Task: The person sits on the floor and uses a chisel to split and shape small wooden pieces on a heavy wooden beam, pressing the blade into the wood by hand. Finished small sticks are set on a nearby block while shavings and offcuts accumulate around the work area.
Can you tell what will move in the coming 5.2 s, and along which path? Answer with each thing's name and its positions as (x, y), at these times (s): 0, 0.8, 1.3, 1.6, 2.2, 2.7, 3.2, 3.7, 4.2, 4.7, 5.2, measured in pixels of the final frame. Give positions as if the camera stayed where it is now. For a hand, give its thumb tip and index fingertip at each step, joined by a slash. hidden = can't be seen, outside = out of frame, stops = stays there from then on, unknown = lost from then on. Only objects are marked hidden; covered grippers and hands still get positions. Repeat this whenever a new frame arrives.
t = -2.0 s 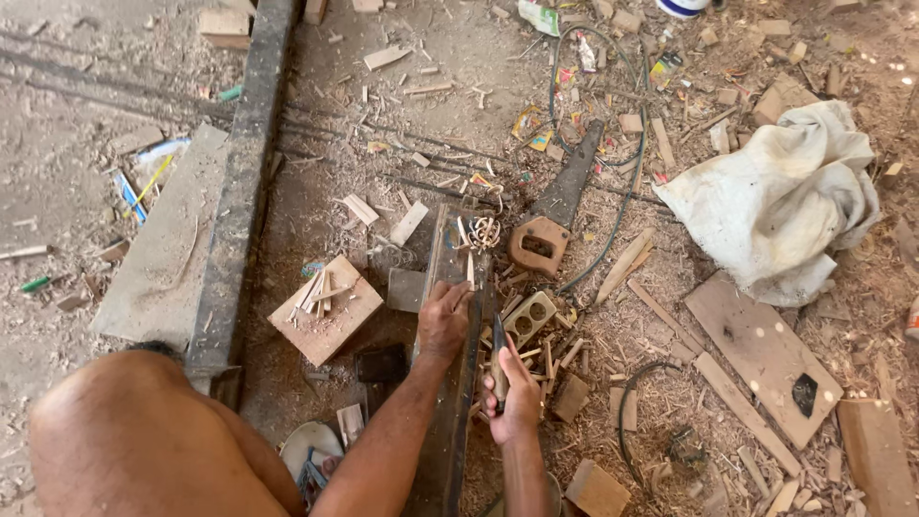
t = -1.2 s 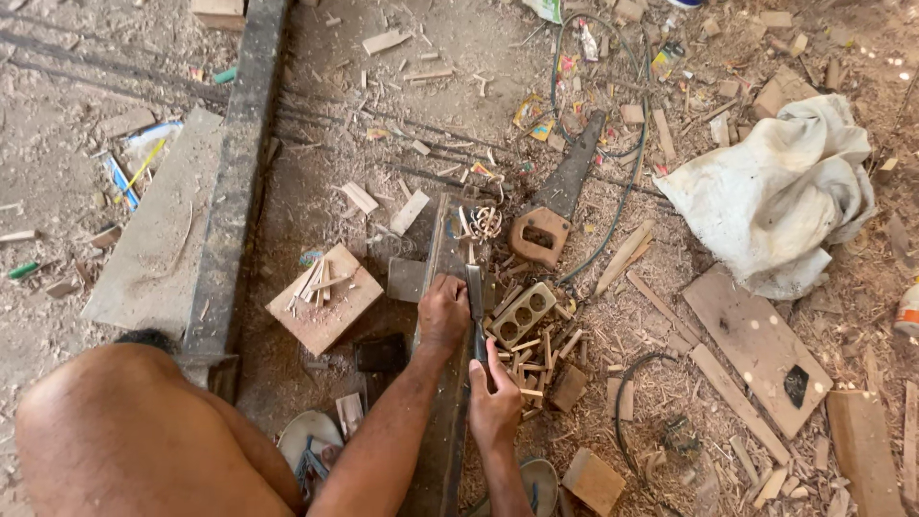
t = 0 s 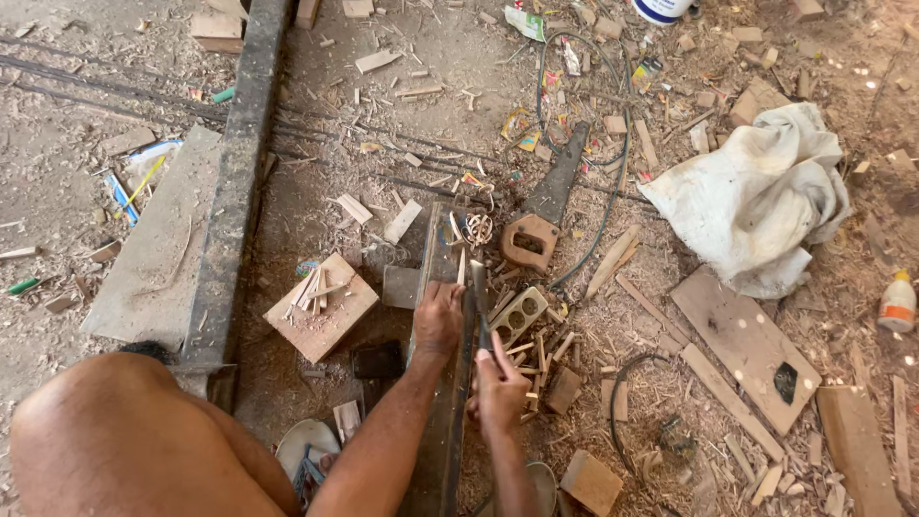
chisel with dark handle: (482, 319) (467, 331) (469, 307) (470, 301) (507, 341) (584, 349) (599, 366) (585, 358) (548, 336) (462, 328) (465, 327)
small wooden stick: (461, 269) (463, 266) (462, 265) (462, 270) (453, 269) (328, 296) stops
small wooden stick: hidden hidden hidden hidden hidden hidden hidden (511, 334) (454, 270) (460, 262) (462, 259)
left hand: (463, 285)/(458, 285) (454, 284)/(452, 281) (455, 285)/(452, 283) (458, 284)/(454, 285) (449, 277)/(450, 264) (375, 315)/(368, 305) (502, 377)/(502, 373) (508, 339)/(513, 329) (450, 277)/(450, 273) (445, 283)/(447, 283) (444, 279)/(448, 282)
right hand: (481, 352)/(491, 330) (467, 368)/(480, 345) (466, 353)/(477, 329) (469, 349)/(480, 328) (510, 356)/(508, 337) (589, 362)/(589, 349) (600, 386)/(602, 372) (588, 376)/(589, 359) (540, 364)/(551, 345) (459, 374)/(478, 350) (459, 363)/(480, 337)

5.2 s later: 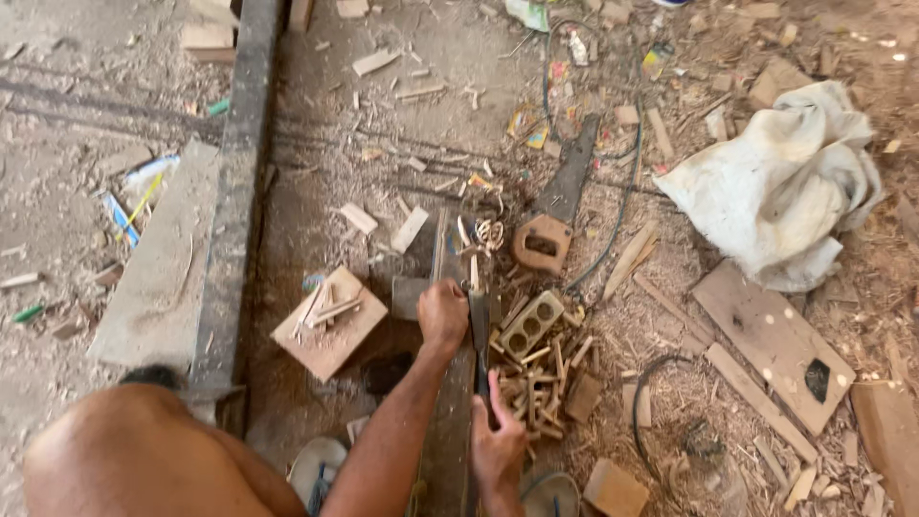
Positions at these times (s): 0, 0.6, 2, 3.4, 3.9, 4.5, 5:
chisel with dark handle: (481, 352) (483, 341) (487, 328) (482, 317) (494, 332) (480, 349) (482, 328)
left hand: (456, 296)/(460, 298) (457, 296)/(463, 294) (472, 307)/(470, 306) (467, 299)/(461, 301) (473, 305)/(470, 303) (466, 301)/(461, 306) (470, 298)/(462, 303)
right hand: (476, 391)/(498, 363) (486, 384)/(502, 359) (486, 367)/(501, 339) (482, 358)/(498, 334) (490, 370)/(500, 342) (481, 399)/(497, 372) (484, 373)/(497, 348)

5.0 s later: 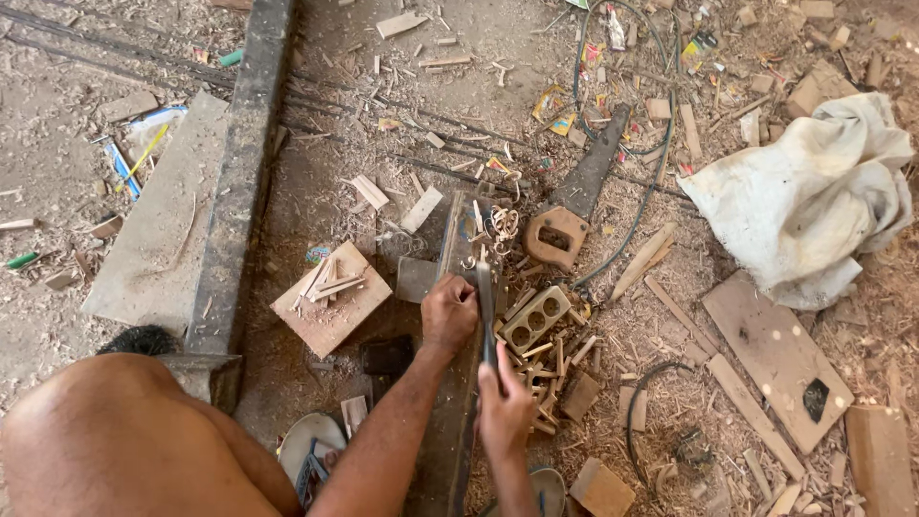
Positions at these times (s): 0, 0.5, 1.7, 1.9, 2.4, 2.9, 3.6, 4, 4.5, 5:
chisel with dark handle: (488, 323) (497, 316) (500, 331) (553, 352) (619, 387) (627, 390) (578, 363) (505, 333) (484, 330) (484, 319)
small wooden stick: (482, 258) (482, 267) (478, 267) (439, 277) (353, 299) stops
small wooden stick: hidden hidden hidden hidden hidden (537, 371) (466, 281) (483, 271) (485, 261) (484, 254)
left hand: (478, 290)/(469, 295) (476, 294)/(473, 290) (477, 292)/(475, 287) (425, 294)/(427, 296) (506, 384)/(501, 380) (527, 348)/(526, 345) (465, 282)/(464, 270) (477, 287)/(479, 291) (476, 282)/(467, 284) (475, 280)/(466, 284)
right hand: (486, 370)/(501, 344) (499, 363)/(505, 338) (505, 357)/(506, 332) (561, 378)/(563, 355) (627, 400)/(624, 379) (627, 409)/(632, 392) (572, 391)/(584, 369) (498, 384)/(516, 354) (473, 389)/(498, 359) (475, 373)/(496, 343)

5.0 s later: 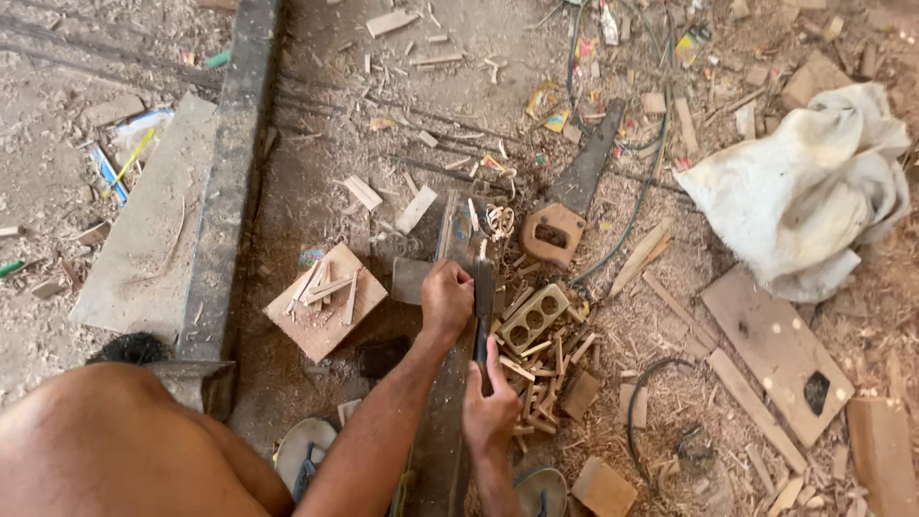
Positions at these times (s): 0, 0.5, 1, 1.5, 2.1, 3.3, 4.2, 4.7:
chisel with dark handle: (482, 319) (480, 330) (485, 313) (506, 330) (485, 323) (490, 317) (484, 335) (485, 312)
small wooden stick: (481, 253) (481, 256) (479, 264) (475, 272) (486, 261) (479, 276) (481, 266) (477, 267)
right hand: (475, 373)/(495, 343) (471, 368)/(494, 338) (477, 359)/(497, 335) (498, 370)/(518, 343) (478, 371)/(498, 343) (487, 362)/(505, 335) (481, 382)/(499, 355) (481, 366)/(497, 339)

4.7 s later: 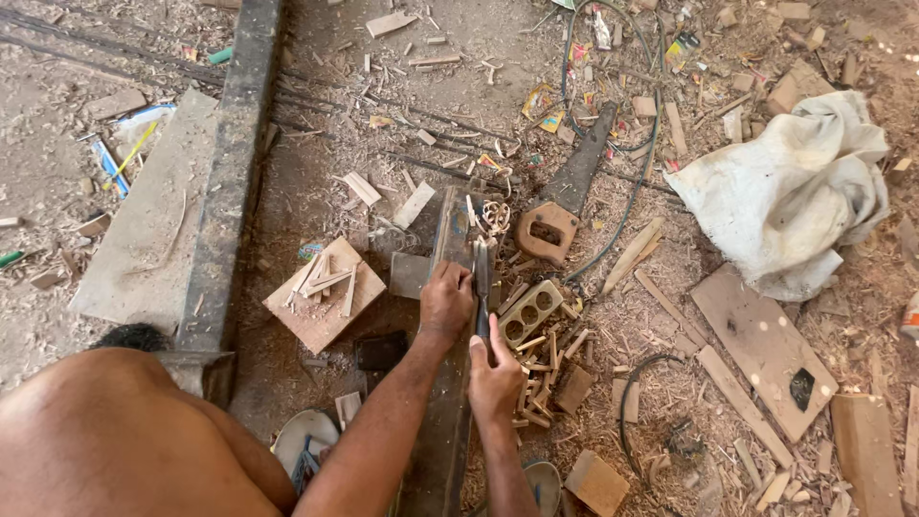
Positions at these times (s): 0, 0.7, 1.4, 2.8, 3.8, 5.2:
chisel with dark handle: (482, 302) (485, 298) (499, 309) (484, 306) (617, 349) (528, 341)
small wooden stick: (475, 258) (476, 261) (476, 252) (475, 253) (349, 292) (349, 295)
left hand: (469, 275)/(465, 274) (472, 273)/(467, 274) (471, 279)/(477, 267) (473, 275)/(465, 280) (382, 313)/(378, 301) (481, 285)/(475, 286)
right hand: (478, 354)/(495, 328) (477, 348)/(496, 323) (499, 342)/(508, 316) (478, 352)/(493, 327) (620, 368)/(618, 345) (516, 388)/(537, 361)

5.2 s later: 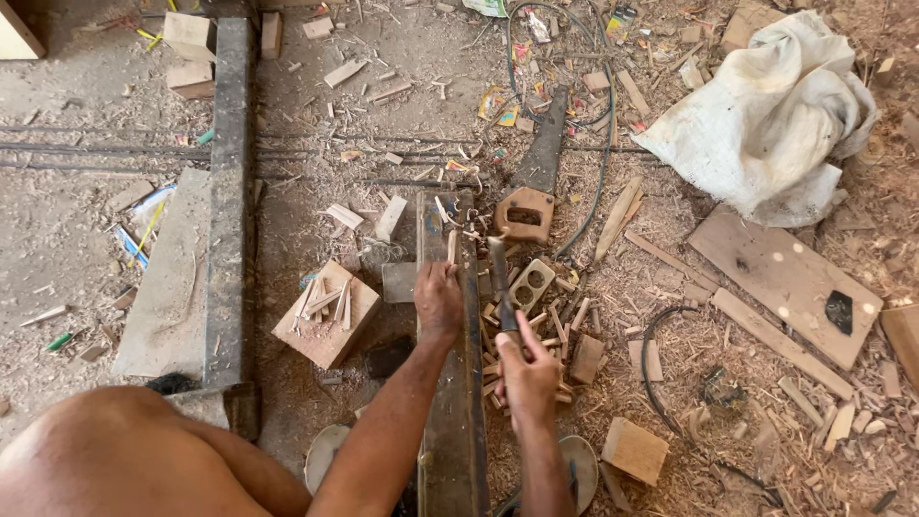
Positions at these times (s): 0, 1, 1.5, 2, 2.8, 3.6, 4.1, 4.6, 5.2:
chisel with dark handle: (504, 299) (468, 300) (464, 293) (466, 274) (465, 284) (471, 282) (466, 287) (462, 292) (464, 296)
right hand: (500, 343)/(520, 317) (471, 348)/(487, 320) (467, 330)/(480, 297) (468, 318)/(484, 293) (467, 325)/(482, 294) (474, 320)/(487, 291) (467, 327)/(483, 298) (466, 341)/(482, 311) (467, 340)/(481, 309)

